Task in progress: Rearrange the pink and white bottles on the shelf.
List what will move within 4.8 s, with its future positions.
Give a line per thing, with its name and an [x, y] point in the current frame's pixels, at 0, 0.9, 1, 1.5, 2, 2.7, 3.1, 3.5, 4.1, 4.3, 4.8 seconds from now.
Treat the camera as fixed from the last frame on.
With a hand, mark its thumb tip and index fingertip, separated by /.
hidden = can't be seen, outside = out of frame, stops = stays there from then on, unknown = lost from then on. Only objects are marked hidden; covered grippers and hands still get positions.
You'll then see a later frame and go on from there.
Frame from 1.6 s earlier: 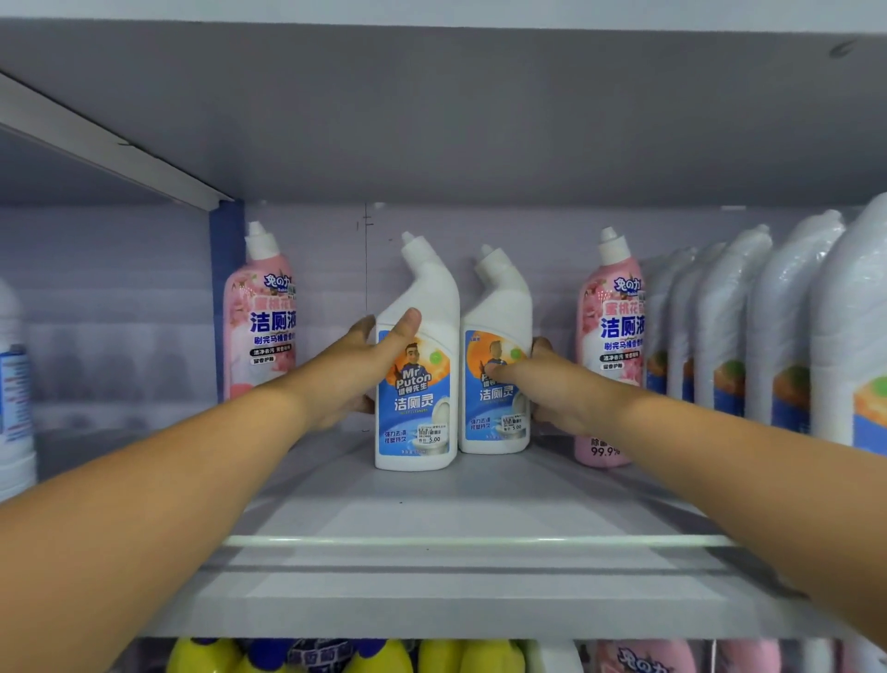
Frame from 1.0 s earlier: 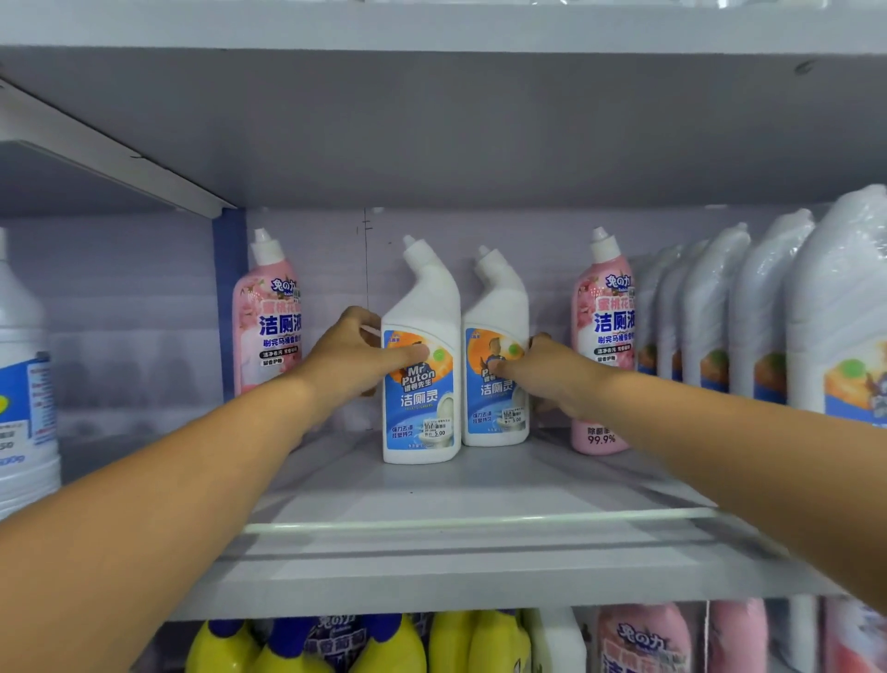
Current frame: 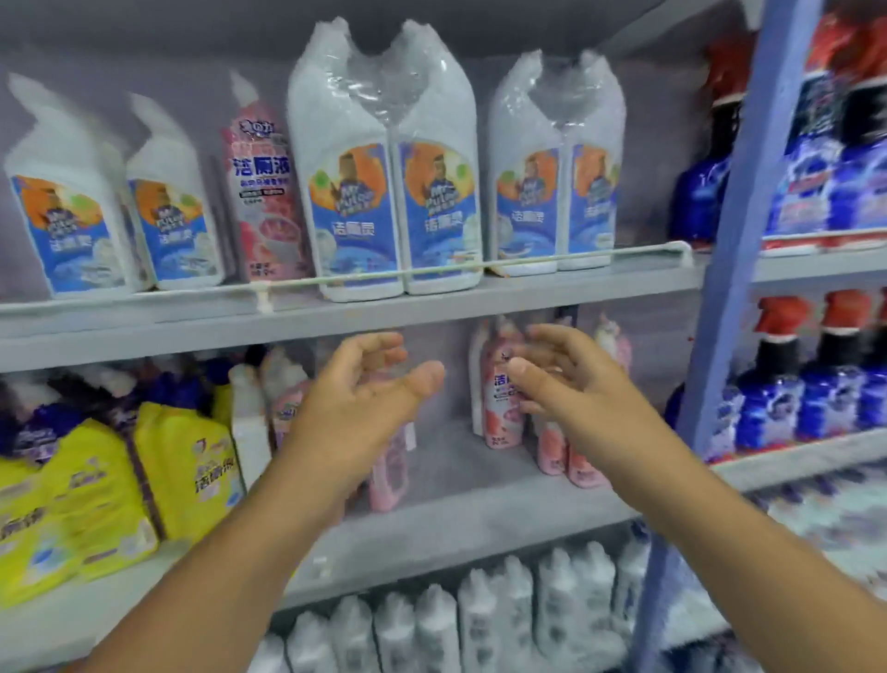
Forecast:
white angled-neck cleaner bottle: [478, 377] [478, 377] [478, 377] [478, 377] [480, 384] [475, 415] [459, 423] [441, 428] [447, 416] stops
pink cleaner bottle: [503, 389] [507, 384] [503, 385] [433, 393] [429, 388] [419, 382] stops
pink cleaner bottle: [593, 430] [593, 430] [593, 430] [593, 430] [593, 430] [593, 430] [552, 398] [473, 377] [478, 354] stops
pink cleaner bottle: [552, 430] [552, 430] [552, 430] [552, 430] [552, 430] [552, 430] [552, 430] [552, 430] [550, 386] [541, 388] [485, 382]
left hand: [455, 364]/[409, 339] [525, 356]/[500, 342] [515, 356]/[493, 343] [443, 379]/[420, 357] [442, 382]/[417, 360] [492, 444]/[458, 403] [467, 454]/[444, 413] [461, 456]/[425, 420] [465, 444]/[428, 414] stops
right hand: [508, 363]/[520, 333] [540, 396]/[550, 374] [533, 392]/[546, 373] [469, 352]/[492, 338] [457, 376]/[472, 358] [587, 392]/[624, 366] [524, 428]/[560, 379] [452, 401]/[481, 360] [536, 378]/[562, 335] [523, 383]/[550, 334] [483, 366]/[512, 329]

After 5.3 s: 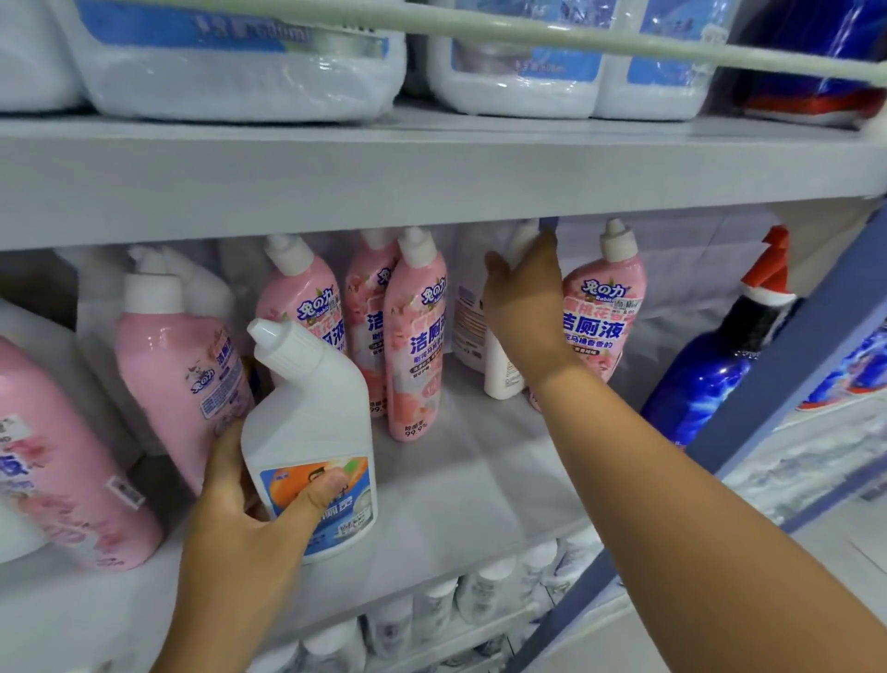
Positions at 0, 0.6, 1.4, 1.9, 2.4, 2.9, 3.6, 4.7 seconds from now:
white angled-neck cleaner bottle: [309, 444] [309, 446] [222, 538] hidden hidden hidden hidden hidden
white angled-neck cleaner bottle: [510, 322] [515, 433] [464, 530] hidden hidden hidden hidden hidden
left hand: [353, 478]/[296, 424] [352, 477]/[297, 431] [253, 600]/[189, 550] unknown
right hand: [495, 257]/[528, 237] [458, 376]/[511, 319] [389, 539]/[482, 417] unknown

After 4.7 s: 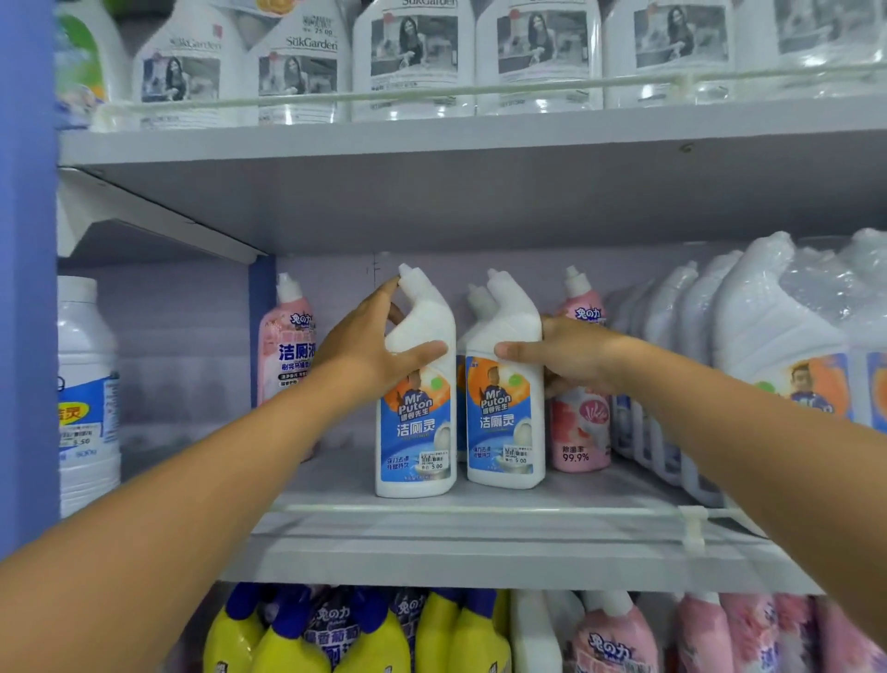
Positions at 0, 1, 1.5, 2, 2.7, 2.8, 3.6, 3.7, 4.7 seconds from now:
white angled-neck cleaner bottle: outside outside outside outside outside outside outside [884, 615] outside
white angled-neck cleaner bottle: hidden hidden hidden hidden hidden [631, 560] [631, 560] [631, 560] [645, 578]
pink cleaner bottle: [752, 659] [752, 659] [752, 659] [752, 659] [752, 659] [752, 659] [783, 646] [782, 646] [835, 629]
left hand: [443, 340]/[402, 279] [427, 426]/[395, 347] [423, 421]/[396, 346] [449, 380]/[381, 336] outside/[761, 664] outside outside/[810, 671] outside/[805, 663] [782, 616]/[746, 591]
right hand: [493, 350]/[496, 348] [490, 399]/[498, 385] [493, 399]/[502, 388] [531, 379]/[551, 358] outside outside [871, 608]/outside [869, 610]/[886, 595] outside

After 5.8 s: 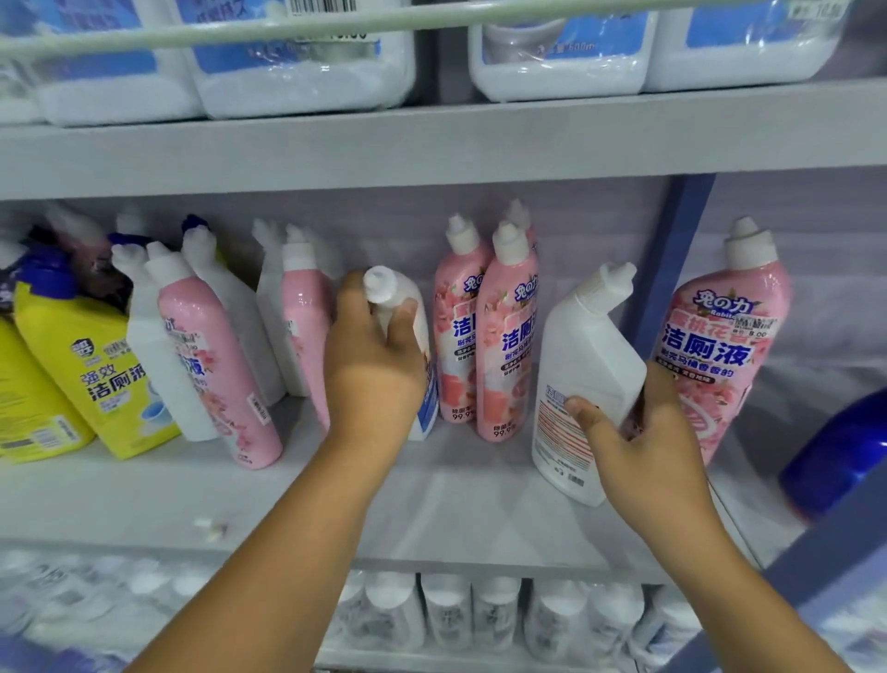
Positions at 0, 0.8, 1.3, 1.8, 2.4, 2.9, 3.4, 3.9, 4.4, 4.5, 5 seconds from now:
white angled-neck cleaner bottle: [586, 389] [461, 417] [40, 388] hidden outside outside outside outside outside outside outside
white angled-neck cleaner bottle: [410, 357] [350, 417] outside outside outside outside outside outside outside outside outside
left hand: [400, 299]/[384, 284] [353, 455]/[328, 423] outside unknown
right hand: [572, 402]/[600, 371] [451, 450]/[468, 401] outside unknown

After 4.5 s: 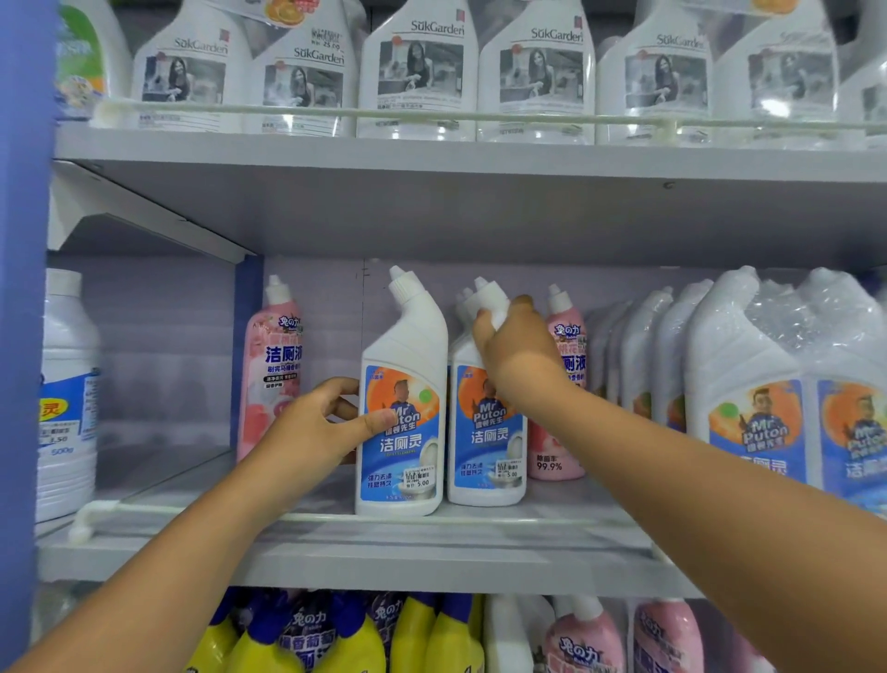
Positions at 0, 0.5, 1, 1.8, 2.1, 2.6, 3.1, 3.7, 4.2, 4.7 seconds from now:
pink cleaner bottle: [273, 372] [273, 372] [273, 372] [273, 372] [273, 372] [273, 372] [273, 372] [271, 379] [292, 380] [306, 384]
left hand: [392, 413]/[379, 395] [396, 413]/[380, 396] [329, 319]/[349, 360] [360, 330]/[408, 377] [356, 327]/[400, 385] [416, 393]/[389, 346] [409, 390]/[384, 345] [318, 335]/[259, 306] [316, 374]/[295, 363] [329, 400]/[303, 371]
right hand: [485, 308]/[506, 318] [480, 310]/[501, 320] [491, 330]/[514, 344] [467, 362]/[453, 378] [465, 375]/[463, 373] [464, 385]/[472, 377] [464, 387]/[473, 379] [523, 363]/[573, 342] [516, 386]/[569, 361] [518, 392]/[559, 370]

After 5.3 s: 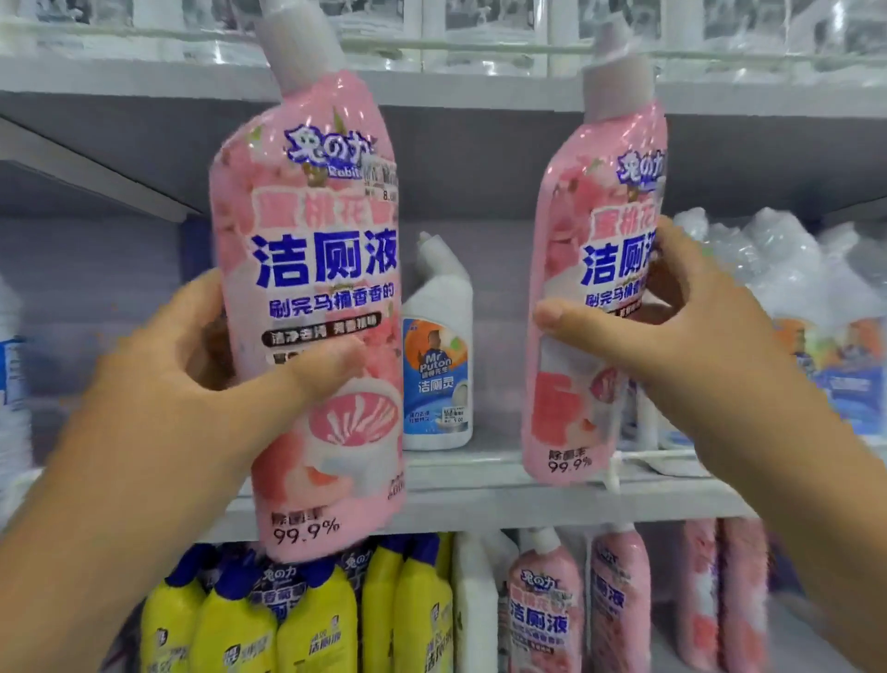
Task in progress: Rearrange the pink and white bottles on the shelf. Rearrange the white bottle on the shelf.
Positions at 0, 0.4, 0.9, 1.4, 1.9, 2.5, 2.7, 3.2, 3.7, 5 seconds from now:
white angled-neck cleaner bottle: [475, 611] [475, 611] [475, 611] [475, 611] [475, 611] [475, 611] [475, 611] [475, 611] [475, 611] [479, 592]
white angled-neck cleaner bottle: hidden hidden hidden hidden [557, 560] [557, 560] [557, 560] [557, 560] [557, 560] [569, 587]
pink cleaner bottle: [316, 298] [559, 519] [721, 667] [689, 595] [658, 568] [678, 558] [678, 558] [678, 558] [678, 558] hidden
pink cleaner bottle: [593, 271] [768, 501] outside [824, 593] [791, 563] [789, 566] [789, 566] [789, 566] [789, 566] hidden
pink cleaner bottle: [543, 611] [543, 611] [543, 611] [543, 611] [543, 611] [548, 618] [540, 611] [624, 615] [714, 615] [712, 603]
pink cleaner bottle: [619, 599] [619, 599] [619, 599] [619, 599] [619, 599] [619, 599] [623, 600] [748, 625] [872, 617] hidden

